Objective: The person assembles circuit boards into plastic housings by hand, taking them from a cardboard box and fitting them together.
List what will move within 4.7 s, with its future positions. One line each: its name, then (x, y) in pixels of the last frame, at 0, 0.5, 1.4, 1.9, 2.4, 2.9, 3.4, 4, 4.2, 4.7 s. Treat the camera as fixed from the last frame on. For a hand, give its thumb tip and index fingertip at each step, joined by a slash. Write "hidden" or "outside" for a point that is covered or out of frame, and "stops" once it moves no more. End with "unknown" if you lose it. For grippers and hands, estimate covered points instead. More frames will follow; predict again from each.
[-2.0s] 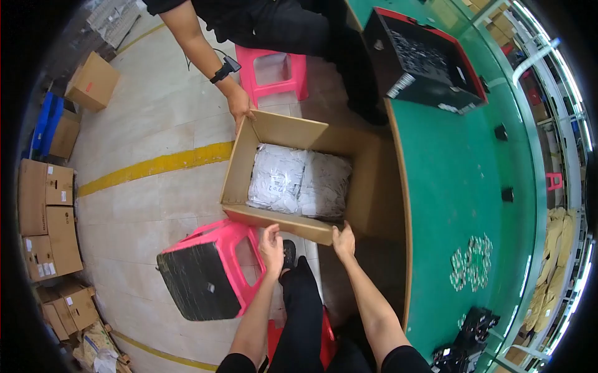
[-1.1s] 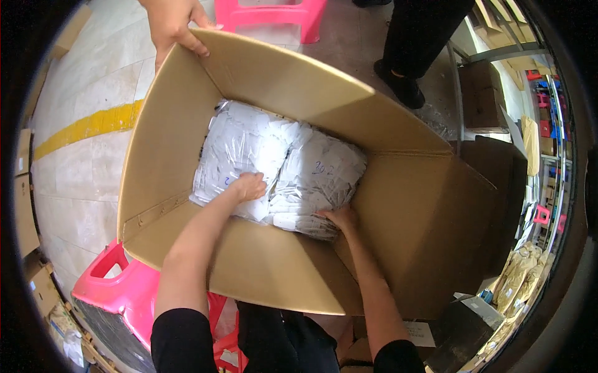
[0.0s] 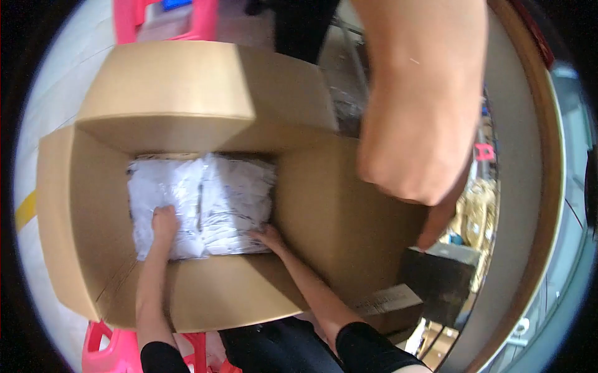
large open cardboard box: (215, 205) (215, 205) (259, 244) (218, 244) (171, 243) (186, 201) stops
plastic bag of white parts: (166, 205) (178, 197) (157, 192) stops
plastic bag of white parts: (237, 205) (250, 210) (222, 186) stops
smaller cardboard box: (388, 312) (388, 312) (388, 312) (379, 321) (382, 338) (375, 353) (366, 357) (364, 344) (356, 337) (341, 306)
left hand: (188, 217)/(178, 204) (163, 216)/(164, 206) (261, 300)/(281, 286) unknown
right hand: (261, 226)/(266, 219) (238, 219)/(240, 234) (365, 323)/(362, 325) (367, 321)/(357, 320) (376, 316)/(374, 317) (332, 317)/(330, 322) (298, 336)/(298, 338) (326, 309)/(332, 310) (341, 266)/(343, 270) (263, 215)/(260, 229)

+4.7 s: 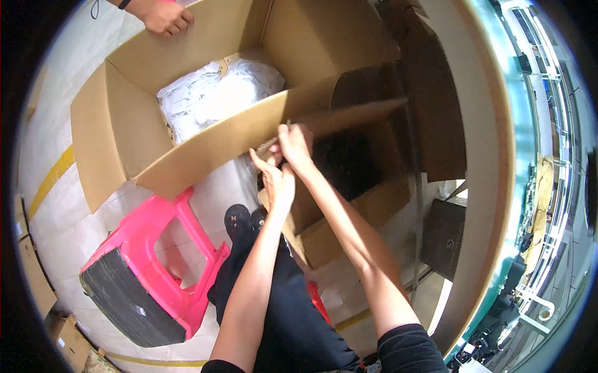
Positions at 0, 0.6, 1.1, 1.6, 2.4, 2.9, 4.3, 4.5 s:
smaller cardboard box: (341, 177) (325, 189) (317, 216) stops
bunch of black plastic housings: hidden hidden (478, 329) (478, 329) (486, 314) (482, 318) (515, 328) (526, 342)
left hand: (280, 164)/(244, 149) (262, 172)/(231, 162) (282, 210)/(241, 180) (319, 285)/(315, 260) (467, 326)/(512, 295) (467, 328)/(507, 306) (509, 355)/(551, 326) unknown
right hand: (277, 125)/(274, 141) (325, 235)/(332, 230) (326, 288)/(335, 278) (348, 369)/(361, 358) (474, 336)/(501, 304) (465, 339)/(498, 304) (496, 339)/(513, 309) (499, 368)/(538, 320)

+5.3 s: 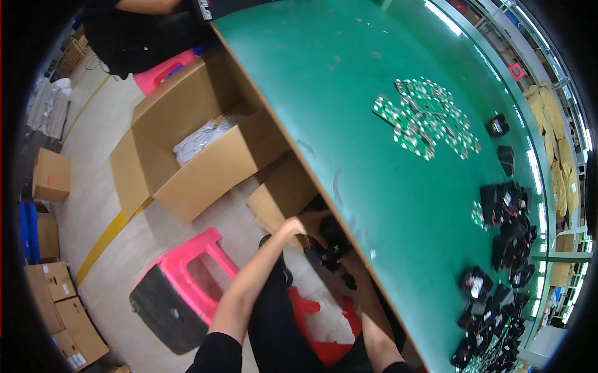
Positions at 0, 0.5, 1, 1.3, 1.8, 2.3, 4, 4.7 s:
bunch of black plastic housings: (332, 241) (330, 213) hidden hidden hidden hidden hidden hidden
bunch of black plastic housings: hidden hidden (473, 303) (473, 303) (470, 288) (477, 278) (342, 198) (350, 213)
left hand: (317, 245)/(331, 209) (326, 221)/(323, 200) (243, 206)/(230, 179) (440, 312)/(498, 259) (445, 302)/(493, 261) (460, 302)/(494, 254) (337, 209)/(326, 194) (241, 230)/(234, 218)
right hand: (313, 247)/(317, 223) (331, 234)/(337, 229) (316, 362)/(316, 340) (444, 355)/(499, 337) (446, 320)/(494, 281) (462, 314)/(499, 263) (339, 216)/(342, 206) (287, 247)/(295, 241)

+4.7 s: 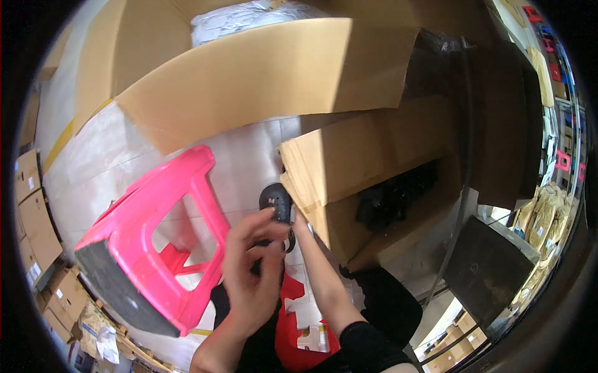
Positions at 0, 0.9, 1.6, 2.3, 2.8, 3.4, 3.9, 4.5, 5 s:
small bunch of black plastic housings: hidden hidden hidden (534, 329) (534, 329) (537, 289) (519, 336) (526, 339) (526, 339)
black plastic housing with wires: hidden hidden hidden hidden hidden hidden (511, 349) (513, 311) (513, 310)
left hand: (280, 243)/(268, 209) (295, 234)/(297, 206) (346, 252)/(340, 216) (522, 334)/(551, 300) (524, 319)/(533, 309) (535, 288)/(553, 275) (517, 337)/(530, 326) unknown
right hand: (292, 196)/(303, 192) (316, 189)/(314, 193) (372, 256)/(366, 240) (486, 370)/(508, 358) (514, 341)/(523, 319) (525, 298)/(542, 279) (506, 343)/(527, 326) (518, 322)/(526, 305) (511, 320)/(525, 310)

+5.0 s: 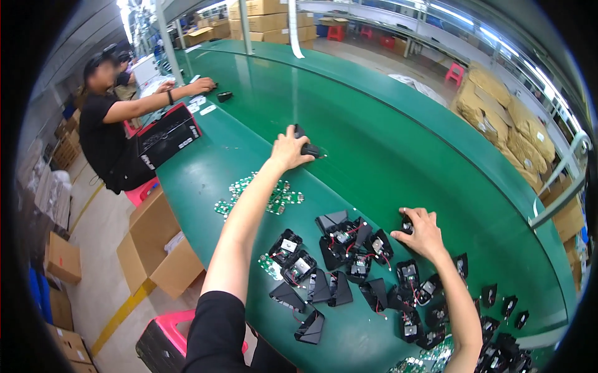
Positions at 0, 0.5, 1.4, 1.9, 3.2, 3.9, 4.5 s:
black plastic housing with wires: (299, 138) (291, 138) (316, 271) outside hidden outside outside
black plastic housing with wires: (409, 224) (400, 240) (394, 260) hidden hidden hidden hidden
black plastic housing with wires: hidden (462, 268) (460, 255) (403, 339) hidden hidden hidden
green circuit board: hidden hidden hidden hidden hidden (430, 348) outside
left hand: (311, 158)/(307, 141) (303, 154)/(298, 137) (318, 286)/(315, 245) (301, 360)/(331, 352) outside outside outside/(409, 371)
right hand: (395, 234)/(404, 210) (389, 255)/(401, 218) (443, 253)/(453, 233) (390, 303)/(407, 276) (420, 367)/(424, 354) (425, 356)/(432, 345) outside

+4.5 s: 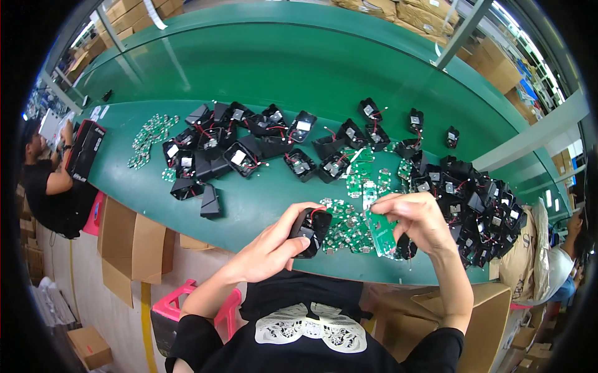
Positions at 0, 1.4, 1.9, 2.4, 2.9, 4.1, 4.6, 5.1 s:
black plastic housing with wires: (311, 230) (302, 210) (322, 251) (324, 255) (327, 249) (327, 222) (339, 224) (338, 231)
green circuit board: (381, 231) (361, 217) (346, 255) (337, 258) (329, 248) (335, 221) (337, 227) (339, 233)
left hand: (305, 243)/(318, 207) (303, 220)/(313, 186) (317, 259)/(343, 238) (312, 264)/(342, 243) (332, 235)/(341, 231) (320, 227)/(330, 188) (329, 241)/(348, 189) (333, 251)/(346, 199)
right hand: (394, 202)/(375, 203) (394, 223)/(388, 213) (373, 236)/(360, 225) (365, 241)/(352, 228) (362, 238)/(347, 227) (350, 246)/(351, 238) (344, 244)/(347, 237) (360, 244)/(358, 234)

